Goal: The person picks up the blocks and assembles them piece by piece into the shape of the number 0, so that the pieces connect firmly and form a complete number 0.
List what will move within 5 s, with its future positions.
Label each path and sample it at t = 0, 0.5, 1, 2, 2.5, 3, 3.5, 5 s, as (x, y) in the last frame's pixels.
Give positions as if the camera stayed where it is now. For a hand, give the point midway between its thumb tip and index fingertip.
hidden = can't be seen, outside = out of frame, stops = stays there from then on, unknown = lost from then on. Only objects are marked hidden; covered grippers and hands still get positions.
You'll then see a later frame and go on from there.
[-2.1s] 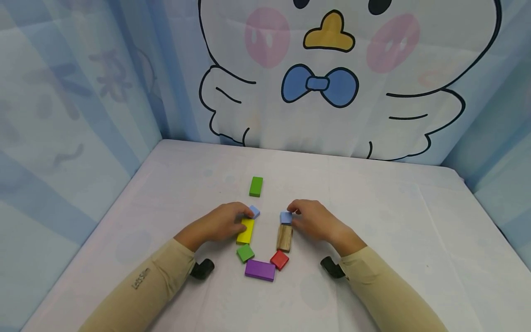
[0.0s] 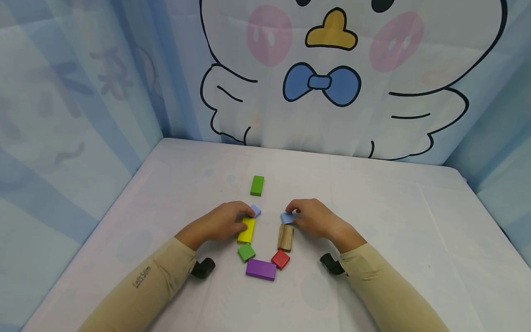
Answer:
right hand: (291, 215) (293, 215) (292, 212) (268, 186) (259, 183) (258, 183) (262, 185) (265, 188)

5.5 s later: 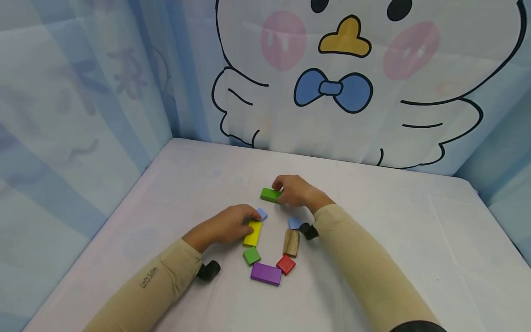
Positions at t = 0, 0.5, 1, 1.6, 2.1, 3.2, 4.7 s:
long green rectangular block: (271, 196) (276, 200) (276, 218) (277, 218) (276, 215) (276, 210) (277, 210)
right hand: (277, 194) (281, 198) (283, 199) (273, 213) (274, 211) (276, 206) (299, 219)

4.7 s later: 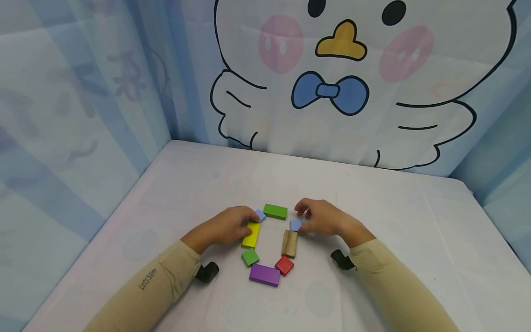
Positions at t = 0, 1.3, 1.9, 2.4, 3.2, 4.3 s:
right hand: (298, 220) (295, 219) (294, 217) (284, 206) (276, 207) (277, 208)

